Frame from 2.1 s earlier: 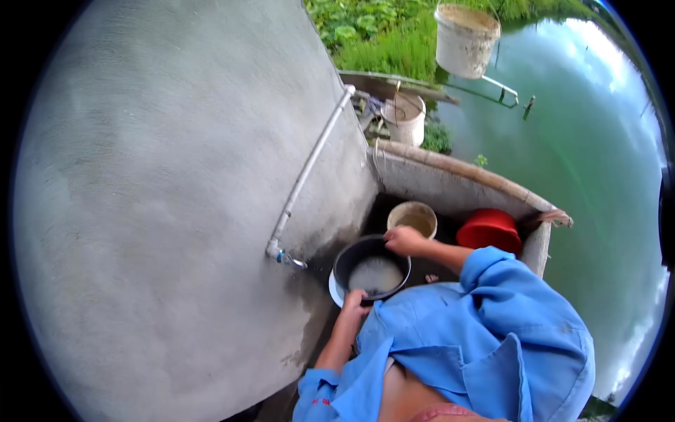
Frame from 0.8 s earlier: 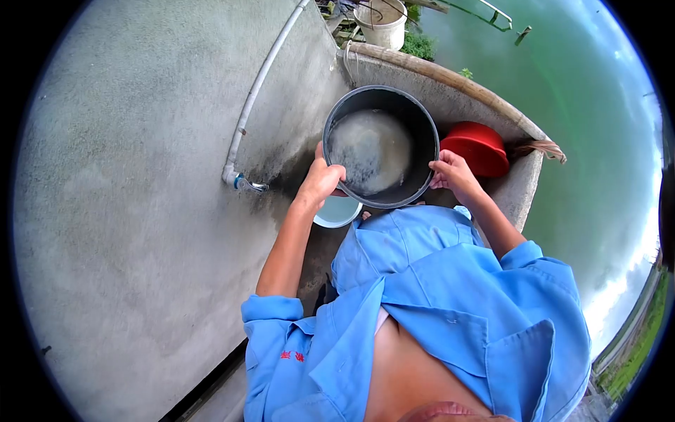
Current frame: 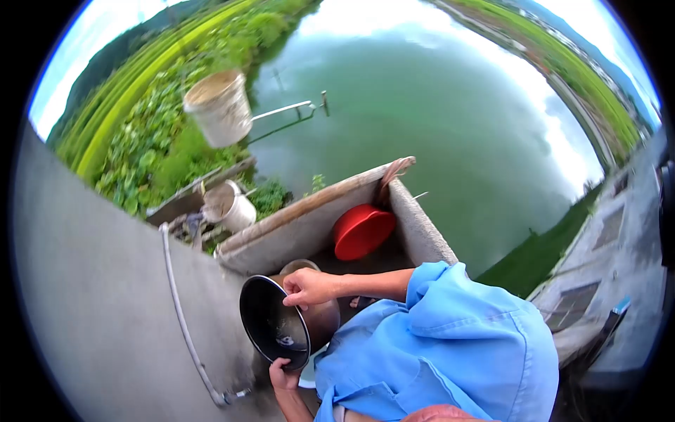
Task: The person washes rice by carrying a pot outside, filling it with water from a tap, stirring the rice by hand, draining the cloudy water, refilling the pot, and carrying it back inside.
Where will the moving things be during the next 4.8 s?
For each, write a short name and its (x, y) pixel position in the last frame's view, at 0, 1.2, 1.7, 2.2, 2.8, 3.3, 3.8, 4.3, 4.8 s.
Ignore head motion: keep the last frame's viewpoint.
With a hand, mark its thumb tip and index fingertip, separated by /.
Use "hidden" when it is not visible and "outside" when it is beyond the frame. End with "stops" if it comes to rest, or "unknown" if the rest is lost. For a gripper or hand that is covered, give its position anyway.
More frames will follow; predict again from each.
black rice cooker pot: (283, 321) (283, 287) (311, 265) (300, 265) (300, 273) (308, 254) (294, 269) (295, 294) (301, 312)
left hand: (287, 361)/(287, 346) (257, 318)/(257, 301) (273, 290)/(280, 291) (253, 278)/(259, 258) (273, 306)/(283, 296) (273, 282)/(276, 270) (272, 312)/(268, 294) (292, 330)/(286, 318) (299, 348)/(270, 337)
right hand: (286, 302)/(296, 300) (325, 294)/(337, 297) (351, 260)/(354, 266) (342, 290)/(349, 296) (308, 269)/(315, 277) (354, 253)/(354, 258) (349, 269)/(359, 270) (330, 268)/(335, 268) (334, 292)/(339, 291)

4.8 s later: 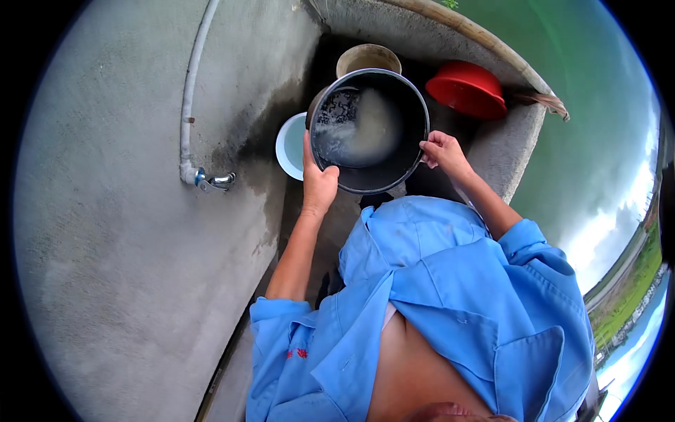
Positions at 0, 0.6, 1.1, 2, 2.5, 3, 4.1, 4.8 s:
black rice cooker pot: (369, 131) (395, 135) (426, 110) (411, 69) (409, 66) (405, 61) (398, 51) (393, 47)
left hand: (331, 168)/(307, 130) (368, 172)/(371, 158) (404, 146)/(409, 143) (384, 102)/(394, 104) (380, 100)/(392, 103) (378, 101)/(391, 104) (373, 97)/(385, 97) (369, 98)/(381, 97)
right hand: (421, 143)/(427, 148) (444, 130)/(448, 130) (474, 102)/(474, 93) (461, 61)/(455, 60) (454, 54)/(450, 53) (442, 40)/(439, 41) (418, 19)/(417, 22) (399, 11)/(401, 16)

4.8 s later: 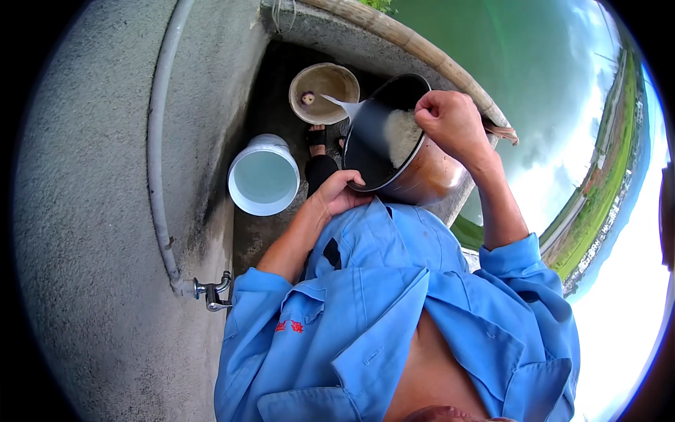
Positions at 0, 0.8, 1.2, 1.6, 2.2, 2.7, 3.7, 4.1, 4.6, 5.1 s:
black rice cooker pot: (400, 137) (433, 170) (399, 231) (326, 281) (281, 275) (262, 268) (262, 268) (263, 265) (259, 271) (265, 272)
left hand: (360, 180)/(372, 178) (397, 203)/(406, 197) (384, 272)/(361, 252) (334, 299)/(324, 287) (296, 296)/(286, 282) (284, 283)/(283, 273) (292, 283)/(275, 276) (293, 282)/(277, 271) (290, 287)/(266, 280) (299, 286)/(279, 286)
right hand: (427, 113)/(423, 113) (487, 171)/(488, 156) (435, 225)/(437, 215) (359, 263)/(359, 254) (232, 295)/(218, 274) (226, 286)/(216, 281) (223, 295)/(206, 299) (220, 297)/(209, 300) (222, 299)/(208, 298) (224, 298)/(202, 280)

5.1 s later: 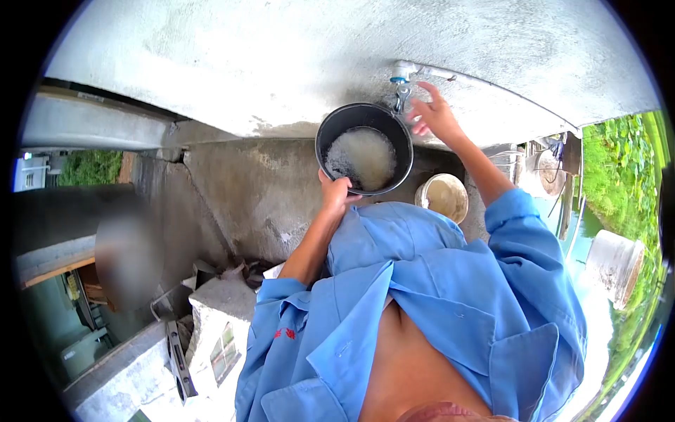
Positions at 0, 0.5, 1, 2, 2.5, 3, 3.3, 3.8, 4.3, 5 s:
black rice cooker pot: (364, 149) (321, 176) (268, 195) (234, 195) (228, 201) (223, 204) (227, 202) (235, 201) (244, 200) (248, 198)
left hand: (348, 183)/(329, 164) (314, 222)/(312, 210) (262, 249)/(252, 231) (242, 249)/(240, 234) (237, 255)/(239, 239) (232, 259)/(233, 244) (238, 254)/(241, 240) (245, 252)/(246, 240) (254, 254)/(255, 240) (255, 252)/(259, 240)
right hand: (414, 101)/(418, 89) (425, 175)/(422, 175) (363, 170)/(360, 171) (317, 147)/(315, 151) (258, 152)/(262, 152) (172, 135)/(166, 130) (203, 177)/(198, 181) (246, 158)/(244, 164) (267, 174)/(266, 177) (260, 187)/(261, 193)

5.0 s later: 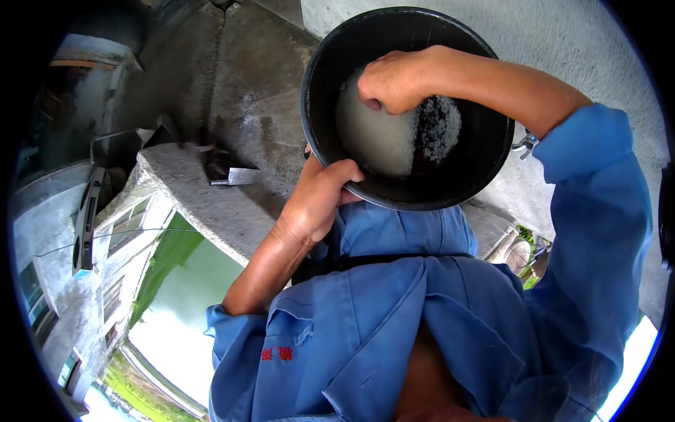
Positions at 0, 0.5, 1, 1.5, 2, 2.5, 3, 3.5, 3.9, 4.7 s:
black rice cooker pot: (407, 109) (412, 108) (410, 106) (407, 107) (406, 109) (407, 112) (408, 107) (404, 97) (400, 90) (355, 69)
left hand: (359, 169)/(364, 156) (360, 165)/(367, 155) (360, 164)/(365, 152) (360, 162)/(369, 156) (360, 164)/(370, 162) (362, 168)/(366, 151) (364, 160)/(373, 153) (362, 154)/(368, 143) (357, 146)/(367, 143) (316, 132)/(327, 121)
right hand: (398, 103)/(383, 106) (408, 87)/(404, 89) (408, 76)/(406, 78) (420, 87)/(418, 90) (414, 97)/(412, 96) (412, 105)/(408, 104) (408, 106)/(406, 101) (394, 67)/(399, 72) (390, 44)/(389, 55) (326, 17)/(338, 20)

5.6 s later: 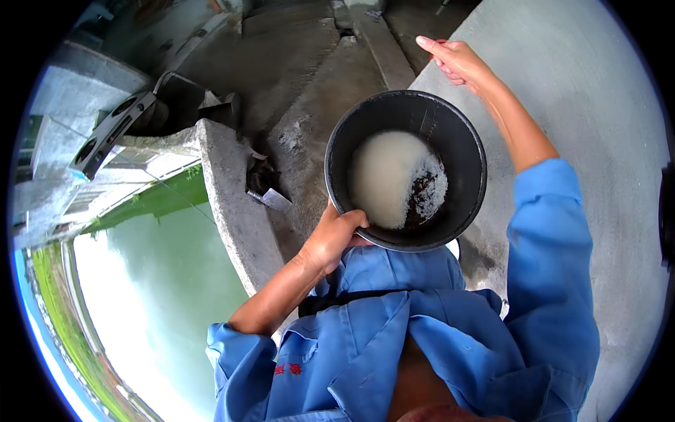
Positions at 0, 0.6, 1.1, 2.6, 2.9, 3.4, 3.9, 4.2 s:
black rice cooker pot: (406, 171) (387, 143) (395, 145) (372, 115) (387, 117) (400, 124) (399, 124) (394, 125)
left hand: (363, 218)/(369, 207) (367, 212)/(367, 200) (382, 221)/(381, 211) (357, 178)/(352, 167) (368, 181)/(331, 150) (372, 184)/(336, 144) (374, 188)/(355, 160) (373, 191)/(360, 173)
right hand: (421, 43)/(431, 63) (423, 90)/(419, 89) (446, 147)/(436, 141) (441, 71)/(430, 85) (446, 92)/(451, 98) (458, 120)/(454, 111) (462, 118)/(468, 114) (460, 115)/(470, 112)

